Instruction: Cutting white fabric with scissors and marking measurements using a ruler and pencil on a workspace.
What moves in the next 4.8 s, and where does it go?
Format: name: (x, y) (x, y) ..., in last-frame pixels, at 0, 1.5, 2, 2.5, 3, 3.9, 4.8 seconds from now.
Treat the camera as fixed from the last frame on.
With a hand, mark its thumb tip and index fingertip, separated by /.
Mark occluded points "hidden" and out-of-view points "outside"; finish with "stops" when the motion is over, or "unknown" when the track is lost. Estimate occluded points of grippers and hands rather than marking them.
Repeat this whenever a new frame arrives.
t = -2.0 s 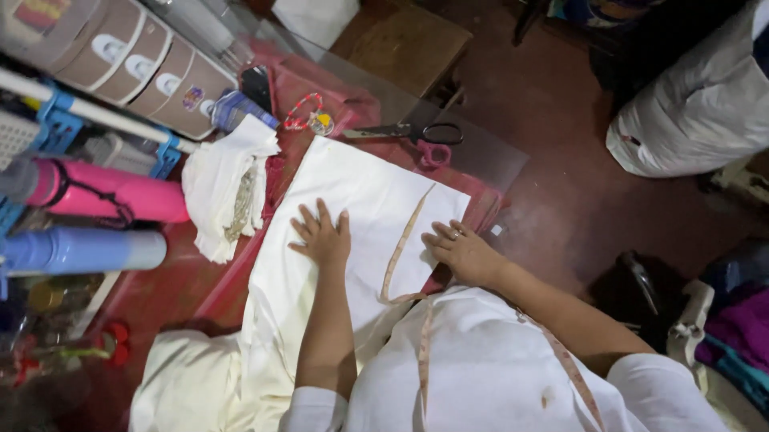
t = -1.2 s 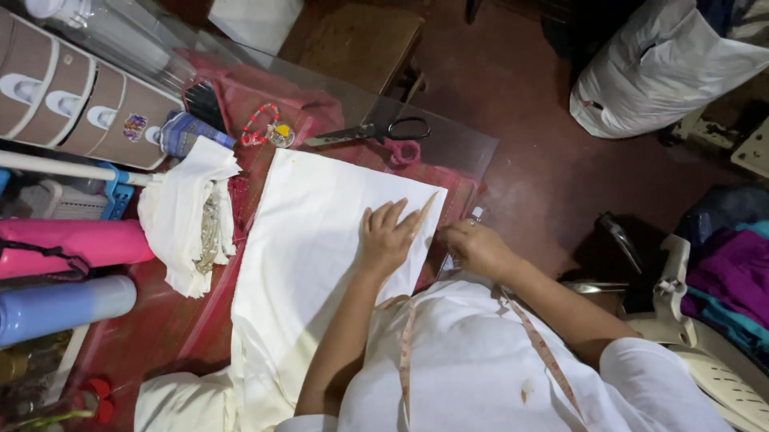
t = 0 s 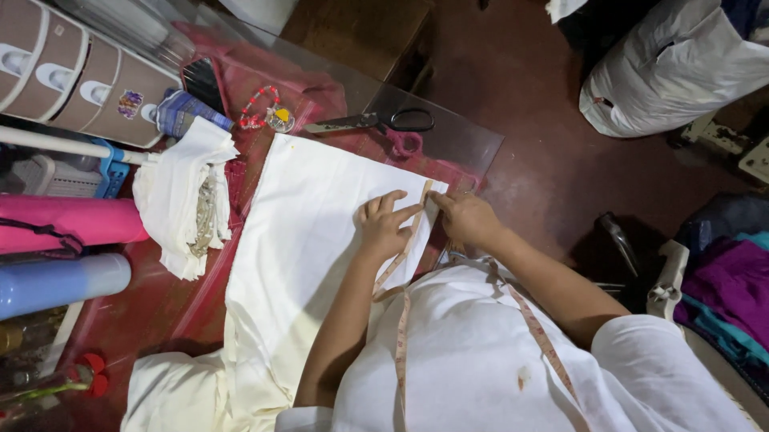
tan measuring tape: (417, 221) (408, 244) (405, 234) (401, 239) (374, 267) (324, 318) (324, 318)
left hand: (407, 230)/(421, 208) (400, 226)/(415, 205) (406, 225)/(408, 197) (404, 227)/(388, 198) (395, 234)/(387, 196) (282, 317)/(265, 300) (238, 239)/(213, 226)
right hand: (447, 216)/(431, 195) (431, 221)/(424, 215) (449, 205)/(447, 197) (417, 207)/(414, 206) (417, 212)/(413, 211) (383, 156)/(378, 154) (331, 237)/(308, 213)

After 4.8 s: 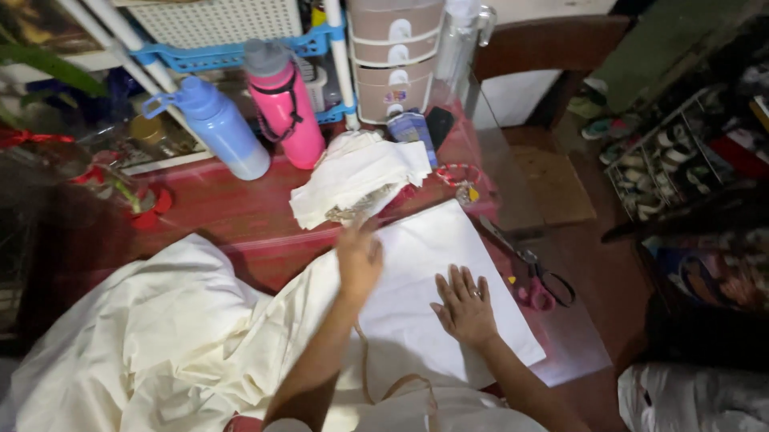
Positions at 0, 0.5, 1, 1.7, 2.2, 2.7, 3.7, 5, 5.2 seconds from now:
white fabric: (379, 300) (379, 300) (379, 300) (354, 312) (346, 302) stops
left hand: (379, 244)/(380, 222) (423, 295)/(412, 265) (367, 296)/(349, 271) (297, 332)/(279, 320) (288, 325)/(260, 307) (428, 281)/(418, 247) outside outside outside
right hand: (432, 307)/(435, 275) (433, 331)/(436, 296) (431, 333)/(433, 298) (434, 334)/(436, 300) (426, 353)/(435, 319) (431, 380)/(443, 339) outside unknown

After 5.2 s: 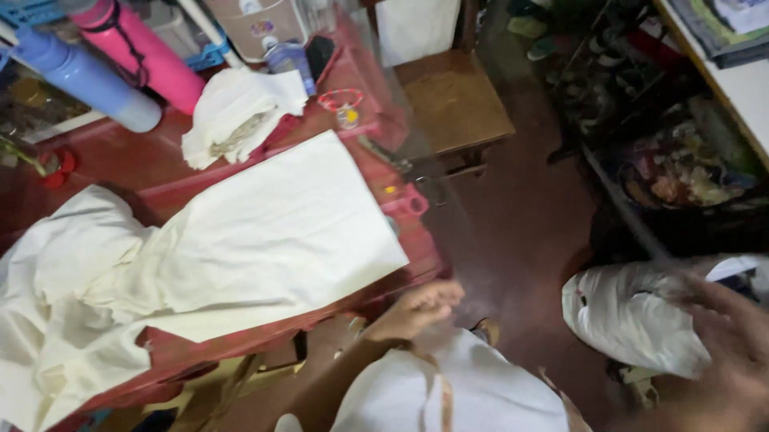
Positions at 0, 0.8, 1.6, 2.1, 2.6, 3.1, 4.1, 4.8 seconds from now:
metal ruler: (631, 216) (312, 224) stops
yellow tailor's chalk: (390, 190) (390, 190) (378, 202) (370, 210) (370, 240) (345, 227) (331, 200) (327, 205)
left hand: (446, 309)/(456, 287) (326, 252)/(306, 214) (331, 254)/(310, 219) (330, 256)/(309, 218) (333, 258)/(309, 219) (333, 257)/(308, 218) (329, 256)/(308, 217) (325, 260)/(307, 215)
right hand: (642, 266)/(628, 262) (364, 276)/(354, 260) (367, 199)/(369, 189) (371, 208)/(370, 206) (366, 243)/(364, 237) (341, 230)/(339, 226) (327, 197)/(322, 198) (327, 200)/(322, 202)

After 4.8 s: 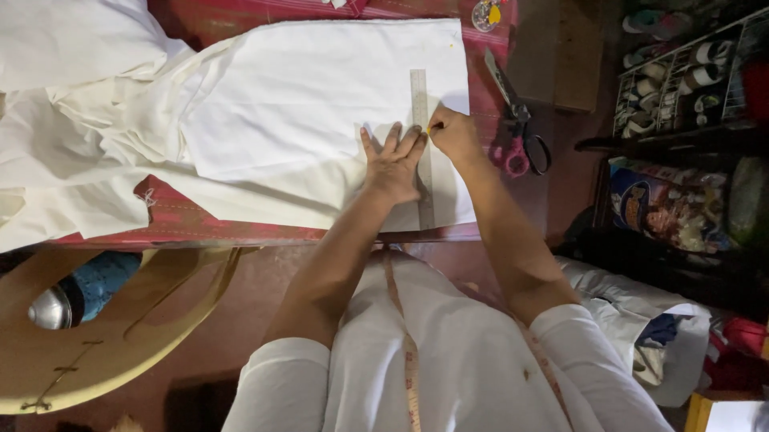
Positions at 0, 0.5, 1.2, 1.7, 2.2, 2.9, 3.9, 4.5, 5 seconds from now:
metal ruler: (423, 149) (423, 151) (421, 149) (421, 148) (422, 149) (417, 131) (422, 109) stops
yellow tailor's chalk: (430, 130) (432, 132) (435, 156) (434, 176) (446, 183) (463, 192) hidden hidden hidden
left hand: (415, 196)/(424, 137) (413, 196)/(424, 137) (422, 197)/(430, 144) (422, 197)/(432, 145) (420, 194)/(431, 145) (421, 170)/(417, 109) (422, 145)/(422, 89) stops
right hand: (435, 126)/(429, 124) (436, 129)/(428, 129) (435, 154)/(429, 153) (433, 172)/(428, 173) (433, 212)/(430, 211) (453, 192)/(456, 187) (425, 122)/(424, 118) (428, 107)/(425, 108) (433, 72)/(429, 70)

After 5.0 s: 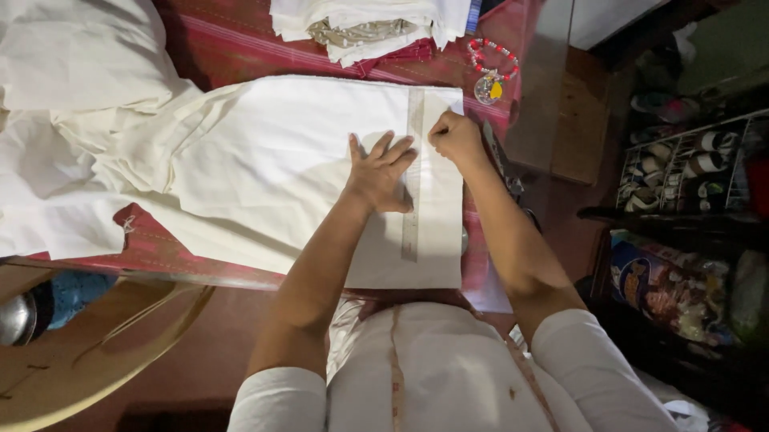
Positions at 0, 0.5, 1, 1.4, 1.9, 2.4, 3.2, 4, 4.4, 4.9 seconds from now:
yellow tailor's chalk: hidden hidden hidden (424, 155) (420, 149) (437, 89) (429, 78) (418, 193) hidden hidden
right hand: (432, 136)/(429, 133) (426, 134)/(424, 134) (432, 131)/(429, 127) (424, 157)/(418, 154) (420, 149)/(414, 145) (431, 98)/(428, 88) (427, 82)/(427, 74) (417, 191)/(417, 185) (408, 205)/(411, 200) (414, 251)/(415, 250)

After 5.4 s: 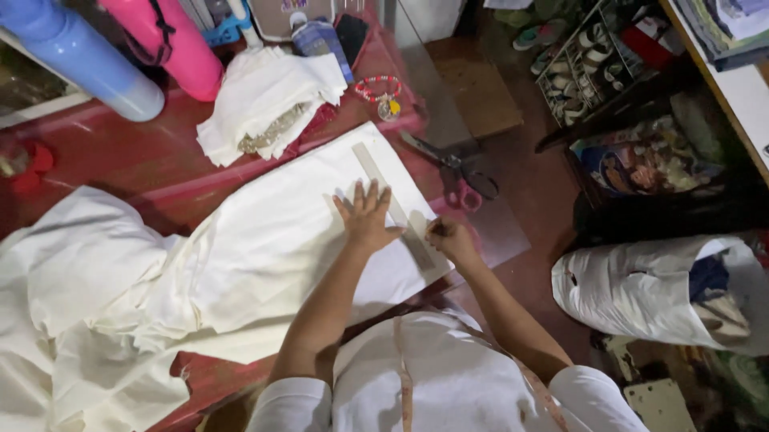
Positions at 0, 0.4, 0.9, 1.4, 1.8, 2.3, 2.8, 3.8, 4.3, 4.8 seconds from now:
metal ruler: (394, 206) (421, 200) hidden hidden hidden hidden hidden hidden hidden hidden
scissors with pink and black handles: (451, 162) (451, 162) (451, 162) (455, 153) (468, 168) (473, 303) (469, 332) (460, 322) (459, 321) (457, 308)
white fabric: (270, 246) (270, 246) (270, 246) (270, 246) (270, 246) (270, 246) (270, 246) (290, 242) stops
left hand: (404, 230)/(389, 189) (428, 218)/(420, 178) (449, 210)/(435, 173) (415, 246)/(393, 211) (411, 277)/(406, 259) (424, 289)/(421, 276) (423, 282)/(423, 278) (421, 279)/(424, 281) stops
right hand: (426, 235)/(427, 226) (410, 133)/(411, 130) (417, 113)/(418, 112) (473, 198)/(472, 185) (471, 196)/(474, 187) (487, 348)/(493, 340) (481, 362)/(487, 368) (463, 350)/(477, 354) (468, 360)/(487, 363) (467, 341)/(478, 341)

